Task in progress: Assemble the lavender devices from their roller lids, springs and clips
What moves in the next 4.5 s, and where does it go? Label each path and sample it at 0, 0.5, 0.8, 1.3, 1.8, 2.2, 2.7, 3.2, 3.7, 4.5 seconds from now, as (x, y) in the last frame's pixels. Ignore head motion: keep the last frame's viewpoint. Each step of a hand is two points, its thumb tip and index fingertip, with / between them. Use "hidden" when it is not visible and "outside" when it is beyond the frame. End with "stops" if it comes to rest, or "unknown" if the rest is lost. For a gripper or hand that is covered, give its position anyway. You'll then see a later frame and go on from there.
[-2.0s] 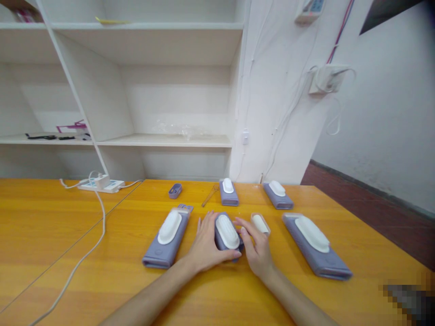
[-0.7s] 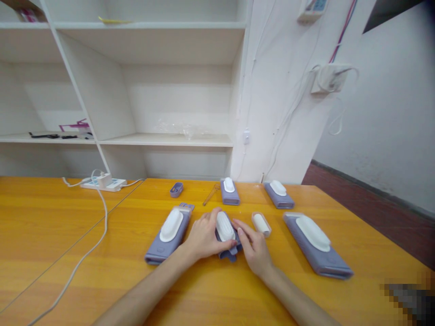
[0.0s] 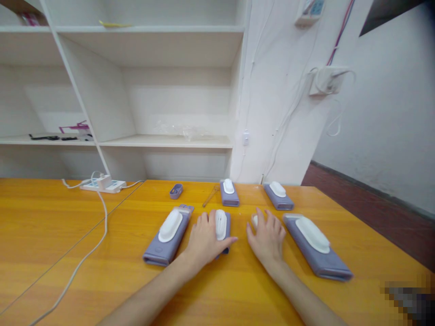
lavender device with white oval brush: (221, 232) (222, 218) (221, 218) (220, 217) (220, 217) (221, 218) (221, 222) (227, 226) stops
white roller: (258, 222) (253, 224) (248, 234) (245, 234) (239, 227) (242, 226) (245, 225) (244, 227) (241, 219) (246, 225)
left hand: (228, 236)/(218, 213) (205, 232)/(222, 209) (221, 237)/(229, 218) (244, 247)/(241, 243) (226, 235)/(227, 227) (225, 232)/(219, 208) (223, 234)/(216, 216) (226, 239)/(220, 224) (225, 236)/(216, 220) (227, 240)/(221, 223)
right hand: (252, 224)/(256, 210) (250, 224)/(250, 217) (247, 221)/(249, 225) (242, 229)/(242, 227) (240, 232)/(236, 217) (257, 221)/(253, 209) (249, 218)/(248, 212) (247, 218)/(244, 211) (233, 236)/(239, 211) (249, 216)/(245, 210)

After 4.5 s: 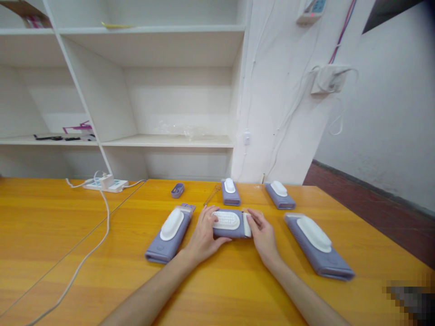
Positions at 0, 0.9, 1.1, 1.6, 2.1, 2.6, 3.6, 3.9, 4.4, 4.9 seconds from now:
lavender device with white oval brush: (228, 224) (228, 224) (229, 225) (226, 223) (226, 223) (224, 224) (218, 221) (216, 218) (212, 216) (228, 230)
white roller: (247, 225) (247, 225) (246, 226) (244, 221) (244, 220) (241, 226) (230, 218) (229, 215) (225, 211) (245, 229)
clear plastic roller lid: (255, 215) (255, 215) (255, 215) (255, 215) (255, 215) (255, 215) (251, 216) (250, 214) (238, 228) (245, 229)
left hand: (228, 239)/(221, 222) (228, 240)/(222, 223) (228, 240)/(222, 224) (226, 238)/(216, 218) (226, 236)/(216, 221) (220, 231)/(218, 213) (214, 230)/(215, 208) (215, 228)/(212, 207) (212, 224)/(210, 205) (224, 236)/(229, 219)
right hand: (250, 215)/(246, 210) (249, 216)/(245, 213) (247, 216)/(244, 213) (234, 234)/(242, 210) (241, 225)/(242, 208) (240, 227)/(241, 210) (253, 217)/(259, 203) (252, 220)/(257, 206) (243, 229)/(249, 207) (242, 225)/(241, 210)

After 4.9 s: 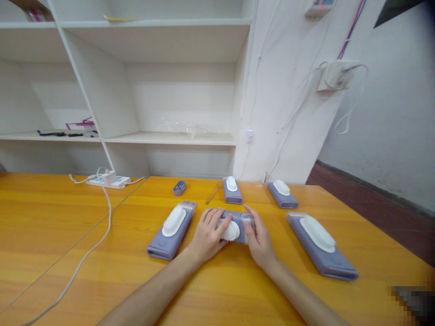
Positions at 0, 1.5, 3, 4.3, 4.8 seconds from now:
lavender device with white oval brush: (172, 231) (172, 231) (162, 230) stops
white roller: (248, 227) hidden (238, 209) (237, 208) (229, 210)
clear plastic roller lid: (249, 227) hidden (238, 209) (237, 208) (229, 210)
metal spring with wire clip: (213, 194) (213, 194) (213, 194) (215, 194) (259, 208)
left hand: (227, 234)/(232, 216) (235, 236)/(222, 212) (203, 213)/(199, 208) (214, 203)/(209, 204) (244, 219)/(241, 217)
right hand: (245, 223)/(245, 208) (251, 219)/(249, 215) (249, 221)/(248, 220) (249, 221)/(248, 218) (250, 219)/(257, 205)

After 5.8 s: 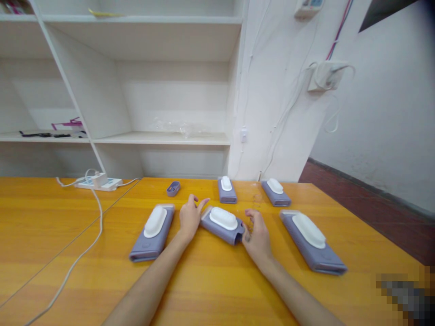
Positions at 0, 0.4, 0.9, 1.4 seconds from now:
lavender device with white oval brush: (223, 224) (225, 217) (225, 208) (224, 207)
white roller: (206, 216) (207, 214) (208, 210) (208, 207)
clear plastic roller lid: (205, 216) (207, 214) (207, 210) (208, 207)
metal spring with wire clip: (250, 222) (238, 248) (235, 242) (246, 229)
left hand: (207, 200)/(199, 201) (207, 198)/(202, 203) (218, 214)/(221, 203) (224, 217)/(227, 212)
right hand: (248, 226)/(246, 216) (231, 241)/(229, 235) (230, 239)/(223, 233) (239, 225)/(236, 216)

